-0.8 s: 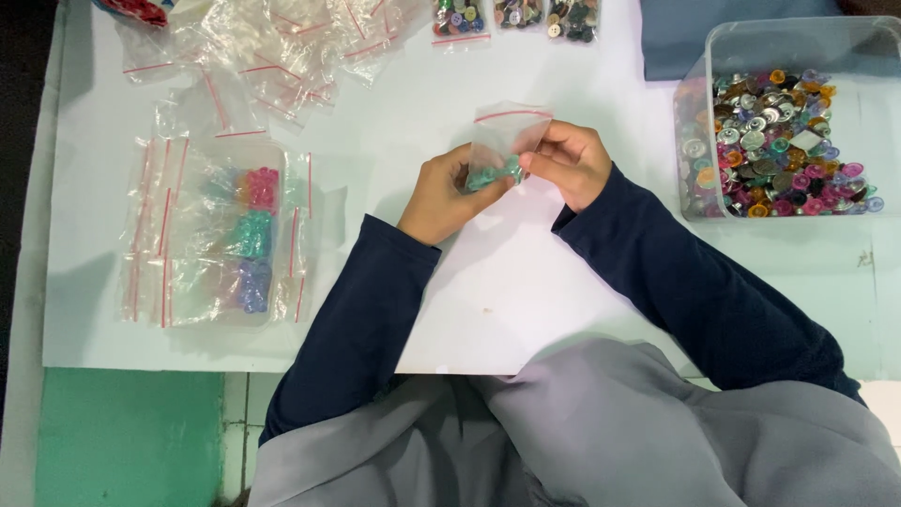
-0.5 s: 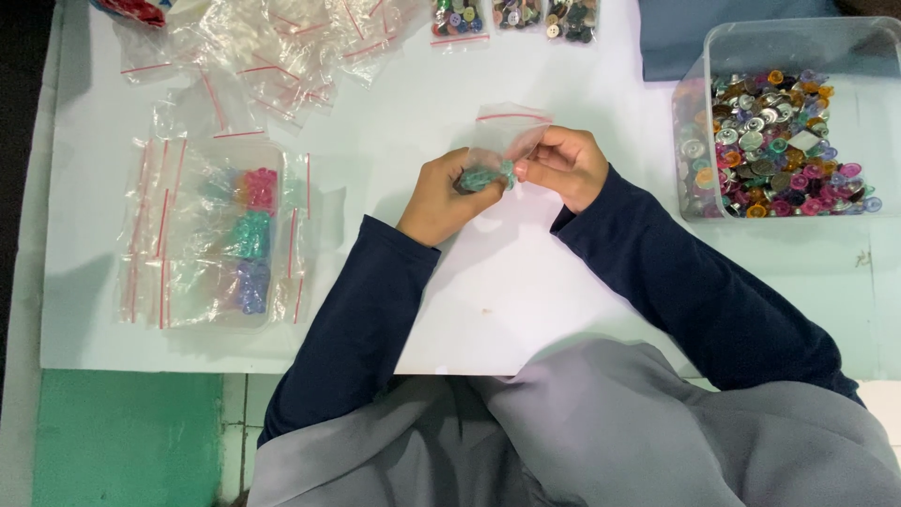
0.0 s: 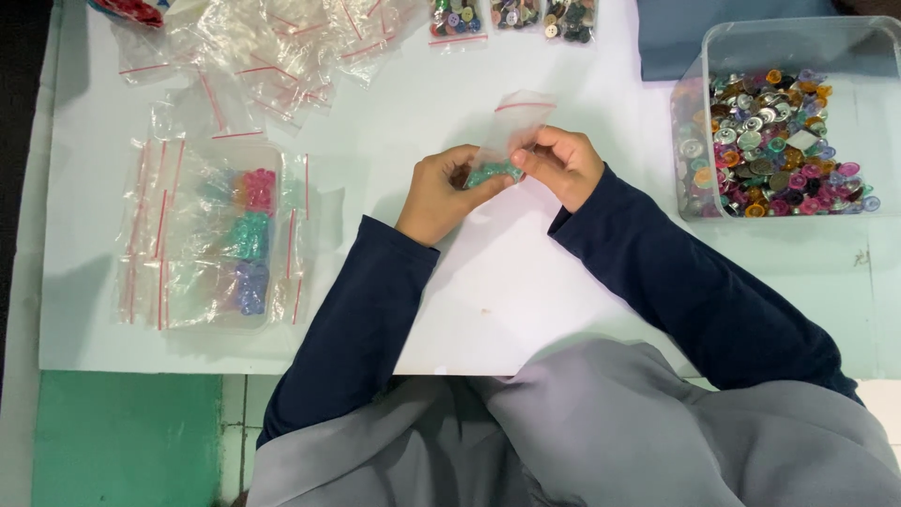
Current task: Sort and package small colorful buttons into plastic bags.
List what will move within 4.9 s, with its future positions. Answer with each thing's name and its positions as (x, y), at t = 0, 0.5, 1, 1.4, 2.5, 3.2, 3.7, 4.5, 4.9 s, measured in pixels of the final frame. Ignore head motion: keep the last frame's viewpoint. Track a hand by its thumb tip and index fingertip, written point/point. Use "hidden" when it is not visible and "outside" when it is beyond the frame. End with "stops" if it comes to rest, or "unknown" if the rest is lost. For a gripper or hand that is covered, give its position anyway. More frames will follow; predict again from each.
clear zip bag of teal buttons: (510, 142) (511, 141) (509, 130) (508, 130) (498, 161) (513, 144) (511, 139) (500, 181) (503, 180)
left hand: (501, 181)/(492, 169) (510, 178)/(492, 140) (513, 177)/(496, 156) (493, 150)/(492, 151) (495, 160)/(491, 151) (506, 169)/(499, 170) (505, 166)/(495, 168) (492, 160)/(499, 150) (482, 143)/(485, 151)
right hand: (512, 156)/(508, 153) (514, 159)/(511, 152) (514, 148)/(510, 147) (511, 158)/(510, 146) (495, 188)/(499, 174) (506, 158)/(510, 158) (506, 153)/(507, 153) (517, 135)/(511, 172) (519, 139)/(504, 159)

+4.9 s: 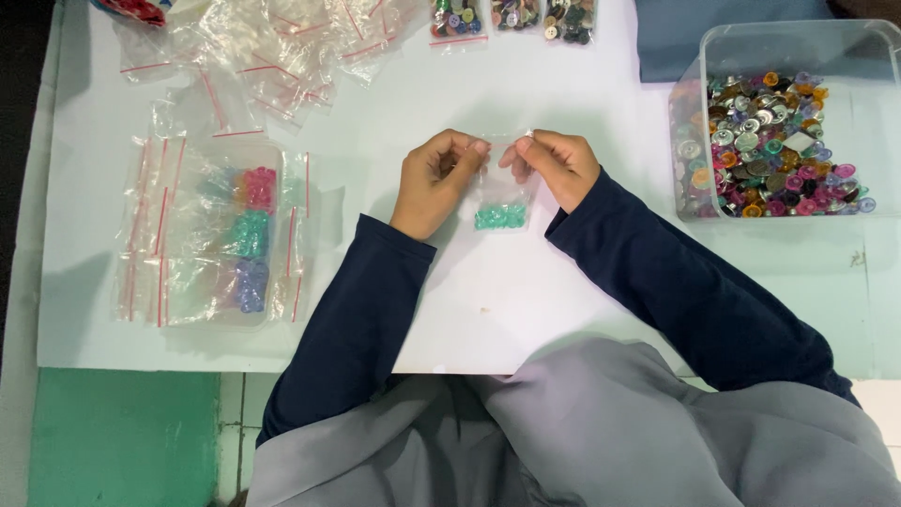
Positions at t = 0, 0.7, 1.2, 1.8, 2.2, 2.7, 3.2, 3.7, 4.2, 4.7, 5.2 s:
clear zip bag of teal buttons: (503, 182) (509, 191) (508, 189) (509, 196) (501, 187) (500, 178) (499, 169) (437, 176) (173, 240) (206, 210) (220, 198)
left hand: (483, 144)/(486, 152) (496, 158)/(498, 172) (487, 148)/(492, 169) (498, 157)/(492, 174) (477, 140)/(472, 160) (479, 143)/(473, 153) (487, 167)/(484, 164) (421, 222)/(412, 206) (213, 307)/(182, 299) (248, 249)/(245, 245) (244, 231)/(248, 230)
right hand: (519, 141)/(504, 161) (514, 144)/(507, 170) (525, 132)/(507, 177) (500, 157)/(499, 181) (515, 141)/(501, 170) (519, 135)/(502, 168) (511, 155)/(503, 160) (468, 202)/(465, 177) (227, 231)/(197, 195) (258, 174)/(210, 150) (288, 190)/(279, 197)

